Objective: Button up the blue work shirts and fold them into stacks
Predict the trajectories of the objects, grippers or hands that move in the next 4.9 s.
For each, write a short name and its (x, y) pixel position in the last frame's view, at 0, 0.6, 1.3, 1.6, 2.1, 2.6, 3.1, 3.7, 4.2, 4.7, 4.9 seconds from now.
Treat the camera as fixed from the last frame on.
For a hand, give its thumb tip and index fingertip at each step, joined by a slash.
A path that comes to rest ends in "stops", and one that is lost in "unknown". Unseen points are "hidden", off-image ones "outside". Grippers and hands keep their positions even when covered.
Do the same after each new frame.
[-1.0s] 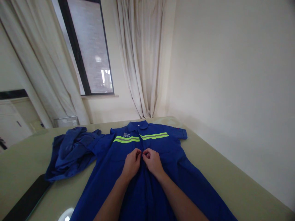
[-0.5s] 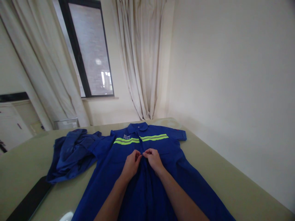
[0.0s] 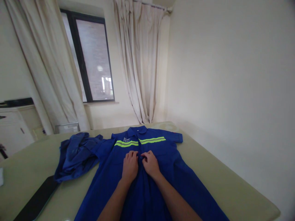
blue work shirt with wide neon stripe: (143, 166) (145, 179) (144, 178) (145, 178) (144, 178) (145, 179) (148, 194) (147, 192) (146, 195) stops
left hand: (137, 157)/(139, 155) (139, 169)/(141, 167) (140, 158)/(143, 160) (140, 157)/(145, 156) (141, 155)/(143, 157) (142, 158)/(144, 157) (143, 172)/(145, 164) (141, 155)/(142, 156) stops
right hand: (145, 160)/(140, 156) (146, 159)/(144, 159) (145, 160)/(142, 158) (145, 156)/(143, 157) (144, 158)/(143, 158) (146, 155)/(144, 157) (142, 155)/(145, 155) (145, 155)/(144, 154) (145, 154)/(141, 156) stops

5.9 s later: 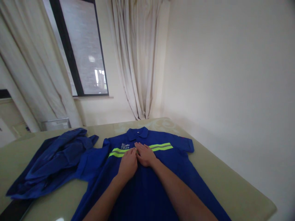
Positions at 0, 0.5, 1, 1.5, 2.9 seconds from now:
blue work shirt with wide neon stripe: (144, 177) (143, 166) (147, 174) (145, 172) (148, 168)
left hand: (135, 158)/(139, 150) (151, 178)/(149, 163) (150, 189)/(145, 171) (94, 159)/(91, 159) unknown
right hand: (136, 153)/(134, 144) (143, 150)/(140, 147) (171, 194)/(168, 177) (169, 166)/(168, 155) (170, 125)/(171, 125)

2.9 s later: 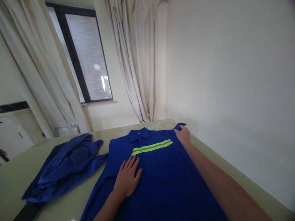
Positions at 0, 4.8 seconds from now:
right hand: (173, 128)/(175, 127) (166, 150)/(155, 152)

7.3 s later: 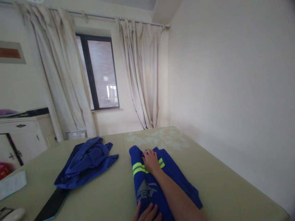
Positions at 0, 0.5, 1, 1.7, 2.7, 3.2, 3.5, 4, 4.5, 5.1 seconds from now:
blue work shirt with wide neon stripe: (159, 181) (162, 164) (179, 142) stops
blue work shirt with thin neon stripe: (86, 163) (86, 163) (88, 162) (137, 169) (140, 163) (142, 169) (144, 179) (144, 180) (144, 180) (146, 182)
right hand: (144, 154)/(144, 151) (148, 174)/(150, 166) (168, 146)/(169, 146) (168, 154)/(167, 151) (177, 148)/(176, 147) (164, 157)/(163, 156) (171, 150)/(169, 154) (169, 153)/(165, 153) (173, 149)/(170, 150) (163, 156)/(158, 156)

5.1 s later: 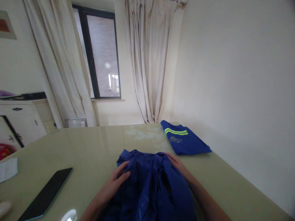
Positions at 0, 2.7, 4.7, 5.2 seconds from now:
blue work shirt with thin neon stripe: (148, 189) (152, 181) (144, 176) (139, 160)
left hand: (129, 170)/(128, 162) (127, 118)/(124, 113) (129, 201)/(124, 180) (125, 163)/(129, 160)
right hand: (167, 156)/(161, 154) (163, 116)/(163, 115) (167, 206)/(165, 181) (158, 153)/(161, 154)

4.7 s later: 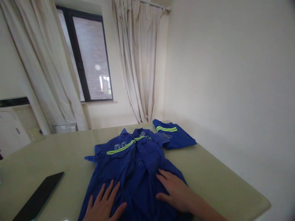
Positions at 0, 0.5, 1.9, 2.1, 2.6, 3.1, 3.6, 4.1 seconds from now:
blue work shirt with thin neon stripe: (136, 172) (132, 158) (129, 153) stops
left hand: (122, 196)/(118, 179) (118, 162)/(122, 159) (138, 171)/(141, 166) (134, 168)/(136, 165) (129, 168)/(134, 164) (131, 168)/(133, 166) (131, 168)/(134, 167) (130, 167)/(134, 165)
right hand: (157, 194)/(156, 174) (149, 150)/(153, 150) (150, 152)/(150, 144) (145, 158)/(147, 146) (137, 161)/(138, 161) (137, 166)/(136, 165) (137, 165)/(135, 166) (138, 164)/(136, 168)

